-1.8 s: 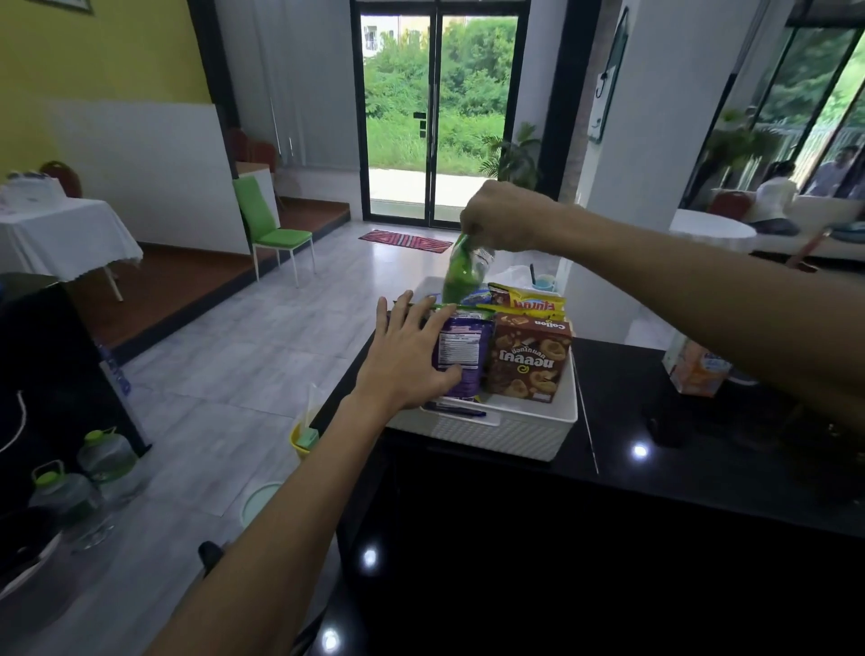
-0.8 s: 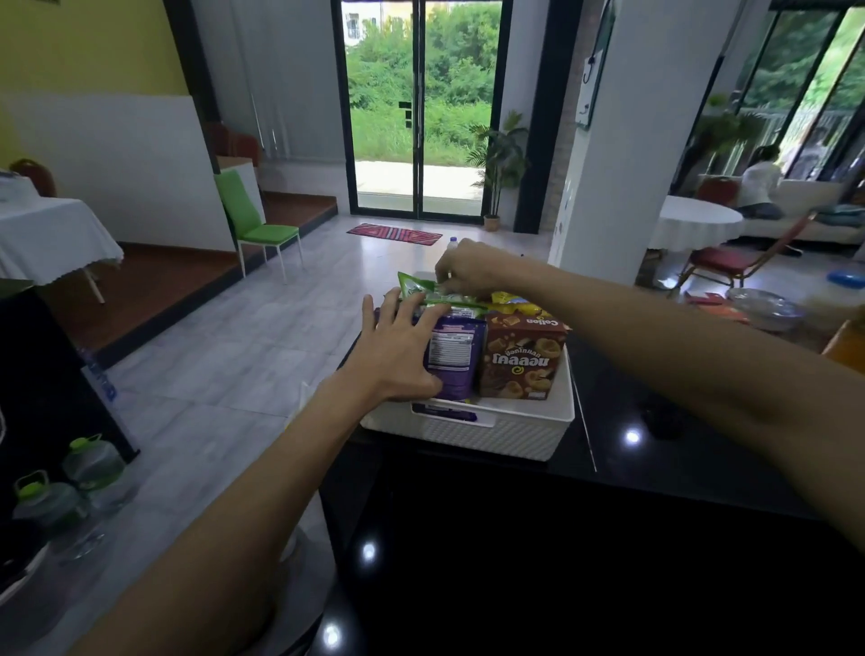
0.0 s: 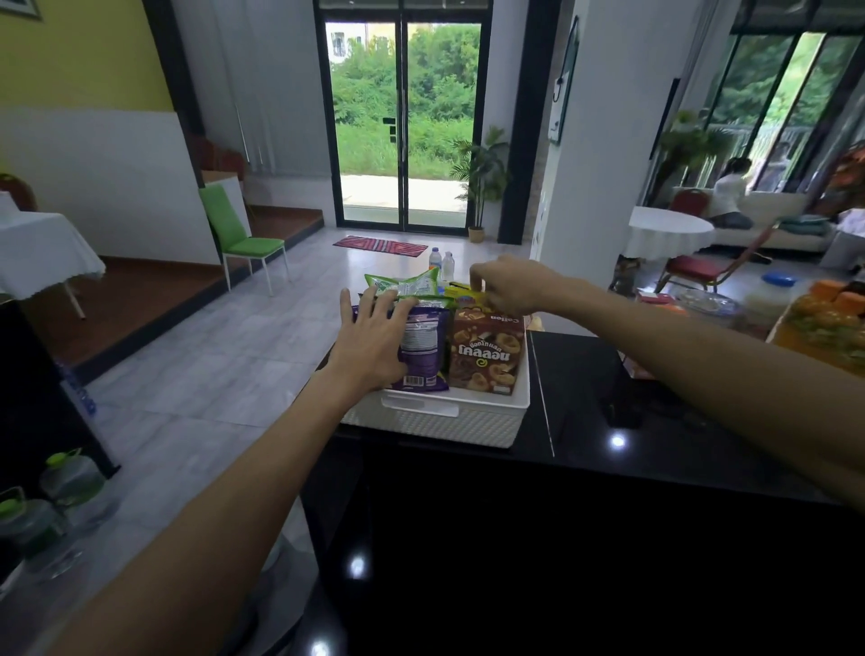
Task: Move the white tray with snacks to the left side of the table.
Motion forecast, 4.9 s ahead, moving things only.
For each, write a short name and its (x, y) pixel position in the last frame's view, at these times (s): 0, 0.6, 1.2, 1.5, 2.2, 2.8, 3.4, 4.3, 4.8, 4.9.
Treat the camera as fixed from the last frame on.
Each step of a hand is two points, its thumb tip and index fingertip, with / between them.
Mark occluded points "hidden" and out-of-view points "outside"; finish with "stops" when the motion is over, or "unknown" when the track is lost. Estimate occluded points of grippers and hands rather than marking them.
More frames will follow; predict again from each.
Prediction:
yellow and brown snack packet: (466, 289) (491, 254) (478, 291) (463, 292) hidden hidden hidden hidden hidden hidden
yellow snack packet with red lettering: (469, 302) (469, 302) (469, 302) (471, 300) (474, 297) (492, 276) (483, 271) (464, 297) (475, 293) (475, 293)
right hand: (481, 300)/(479, 289) (500, 221)/(491, 220) (475, 275)/(490, 276) (474, 304)/(486, 303) (478, 296)/(483, 293) (494, 233)/(495, 232) (485, 240)/(500, 241) (477, 304)/(485, 298) (469, 359)/(476, 314) (481, 371)/(477, 312)

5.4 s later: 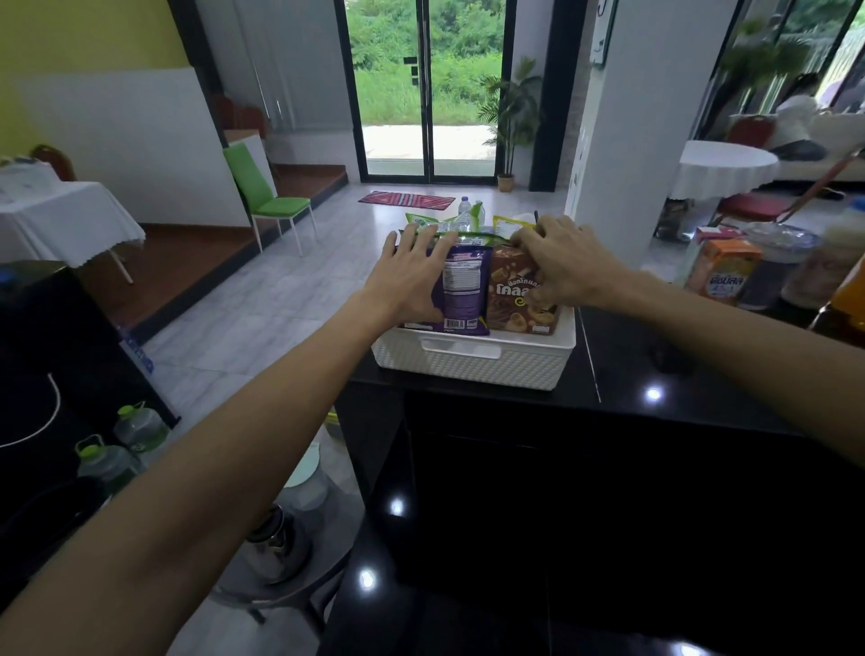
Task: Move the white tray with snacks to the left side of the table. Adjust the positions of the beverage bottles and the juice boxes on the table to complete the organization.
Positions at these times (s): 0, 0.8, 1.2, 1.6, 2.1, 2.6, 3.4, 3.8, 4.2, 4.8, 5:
orange juice box: (724, 269) (724, 269) (724, 269) (724, 269) (724, 269) (724, 269) (718, 278) (706, 284) (702, 284) (703, 282) (719, 284)
red and white juice box: (708, 239) (708, 239) (708, 239) (708, 239) (708, 239) (708, 239) (718, 253) (723, 260) (721, 261) (735, 233) (735, 233)
left hand: (450, 317)/(449, 231) (447, 297)/(449, 236) (471, 299)/(454, 227) (475, 304)/(455, 229) (497, 277)/(470, 213) (698, 268)/(656, 213) (740, 312)/(695, 280) (720, 319)/(693, 286) (719, 321)/(689, 286) (733, 315)/(682, 289) (734, 319)/(702, 284)
right hand: (522, 300)/(519, 241) (541, 282)/(539, 252) (545, 276)/(541, 255) (539, 277)/(541, 253) (560, 249)/(581, 217) (761, 215)/(737, 184) (737, 252)/(700, 238) (707, 249)/(710, 226) (727, 256)/(710, 228) (744, 235)/(738, 209) (747, 322)/(747, 285)

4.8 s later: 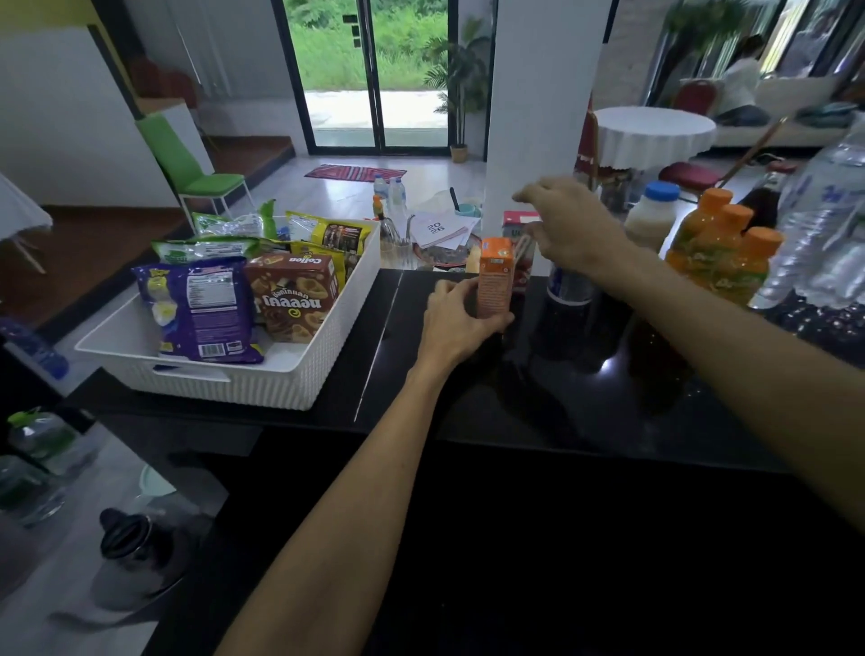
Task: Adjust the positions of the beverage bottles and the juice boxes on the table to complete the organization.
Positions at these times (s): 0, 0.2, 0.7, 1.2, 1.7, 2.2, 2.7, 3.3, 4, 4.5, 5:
orange juice box: (496, 279) (507, 281) (520, 273) stops
Quick noodle cup: (570, 281) (570, 281) (570, 281) (570, 281) (570, 281) (570, 281) (586, 264) (571, 262) stops
milk bottle with blue cap: (646, 230) (646, 230) (646, 230) (646, 230) (646, 230) (646, 230) (646, 230) (641, 245) stops
left hand: (516, 316)/(485, 285) (515, 320)/(498, 280) (506, 304)/(493, 274) (499, 300)/(493, 278) (495, 303)/(490, 281) (484, 290)/(477, 274) (630, 226)/(593, 187) (596, 252)/(586, 200) (590, 244)/(581, 195) (595, 237)/(578, 197) (601, 236)/(583, 195)
right hand: (524, 228)/(521, 199) (534, 322)/(539, 281) (517, 314)/(529, 295) (516, 304)/(534, 311) (516, 307)/(531, 314) (523, 322)/(531, 312) (665, 187)/(671, 167) (659, 197)/(665, 182) (633, 194)/(669, 185) stops

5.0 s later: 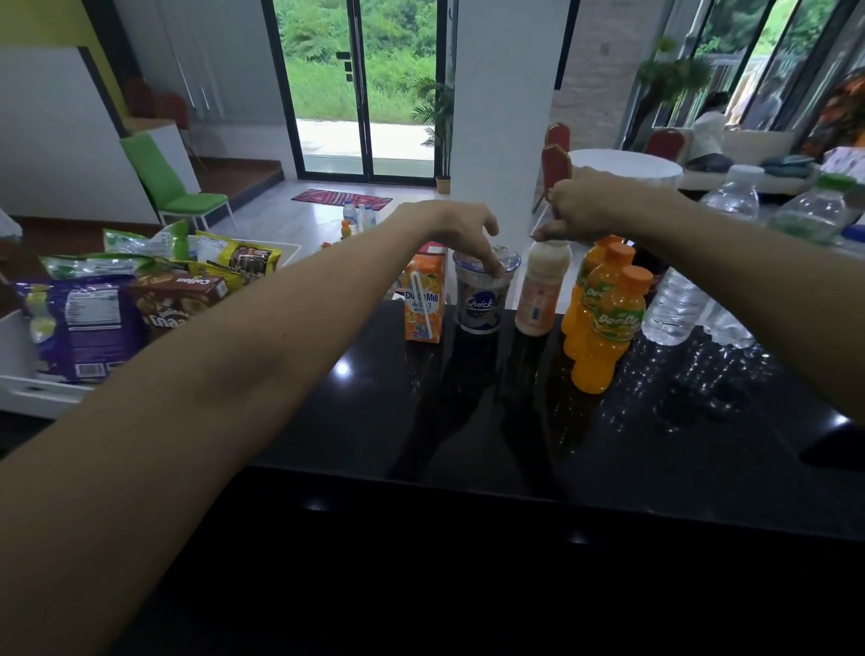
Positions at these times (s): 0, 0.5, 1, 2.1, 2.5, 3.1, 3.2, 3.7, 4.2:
left hand: (502, 268)/(493, 228) (534, 272)/(523, 235) (578, 411)/(558, 375) (594, 387)/(578, 361) (590, 388)/(573, 359) (562, 359)/(566, 344) (573, 340)/(566, 328) (615, 357)/(581, 315) (619, 357)/(590, 329)
right hand: (531, 231)/(566, 222) (604, 218)/(629, 213) (643, 379)/(656, 356) (582, 387)/(614, 376) (585, 394)/(613, 385) (670, 329)/(671, 305) (681, 254)/(681, 236) (628, 261)/(604, 242) (589, 250)/(645, 250)

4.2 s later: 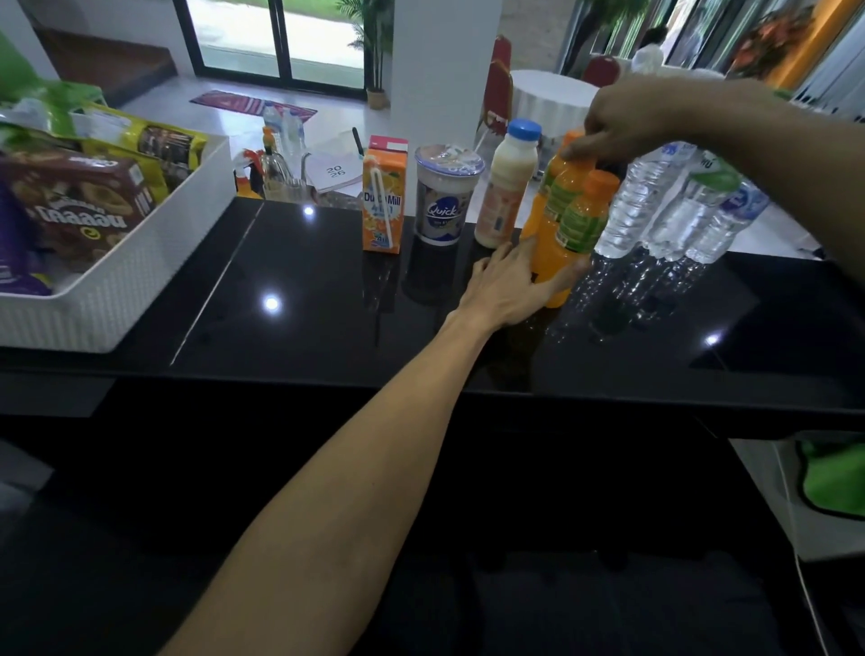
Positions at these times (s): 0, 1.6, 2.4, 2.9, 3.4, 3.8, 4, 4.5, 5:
orange drink bottle: (550, 179) hidden hidden hidden hidden (564, 153) stops
cola bottle: (616, 166) (616, 166) (616, 166) (616, 166) (616, 166) (616, 166) (616, 166) (617, 187) (613, 192)
tall water bottle with white cap: (637, 196) (637, 196) (637, 196) (637, 196) (637, 196) (637, 196) (668, 166) (661, 172) (661, 173)

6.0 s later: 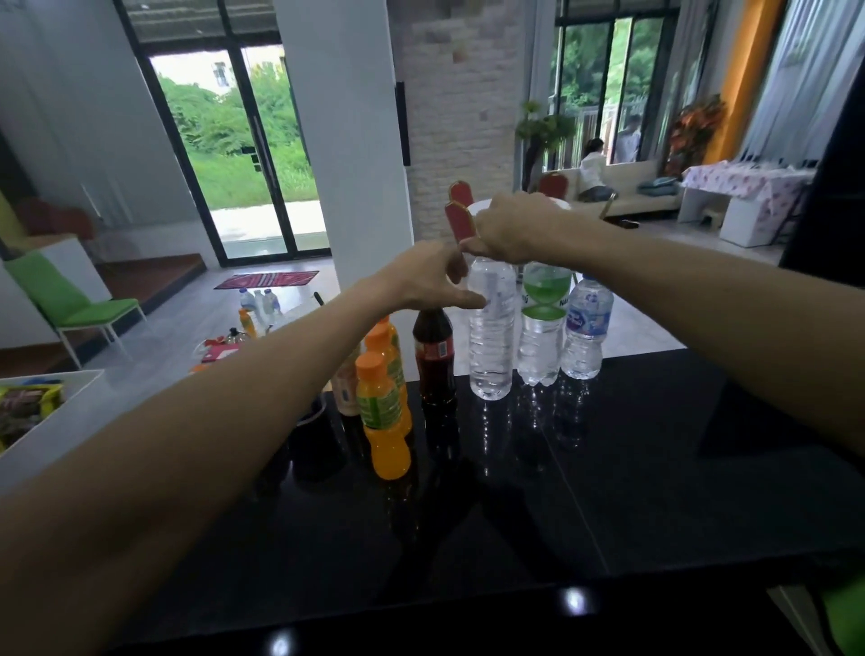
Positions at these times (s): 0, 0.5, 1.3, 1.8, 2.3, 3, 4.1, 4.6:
left hand: (484, 299)/(461, 276) (479, 291)/(446, 298) (450, 293)/(437, 282) (449, 293)/(436, 282) (446, 255)/(444, 246) (591, 232)/(543, 230) (563, 245)/(542, 240) unknown
right hand: (459, 241)/(497, 243) (496, 256)/(484, 236) (472, 247)/(503, 252) (474, 247)/(501, 252) (493, 215)/(516, 223) (594, 282)/(582, 269) (595, 285)/(586, 275) (581, 275)/(600, 280)

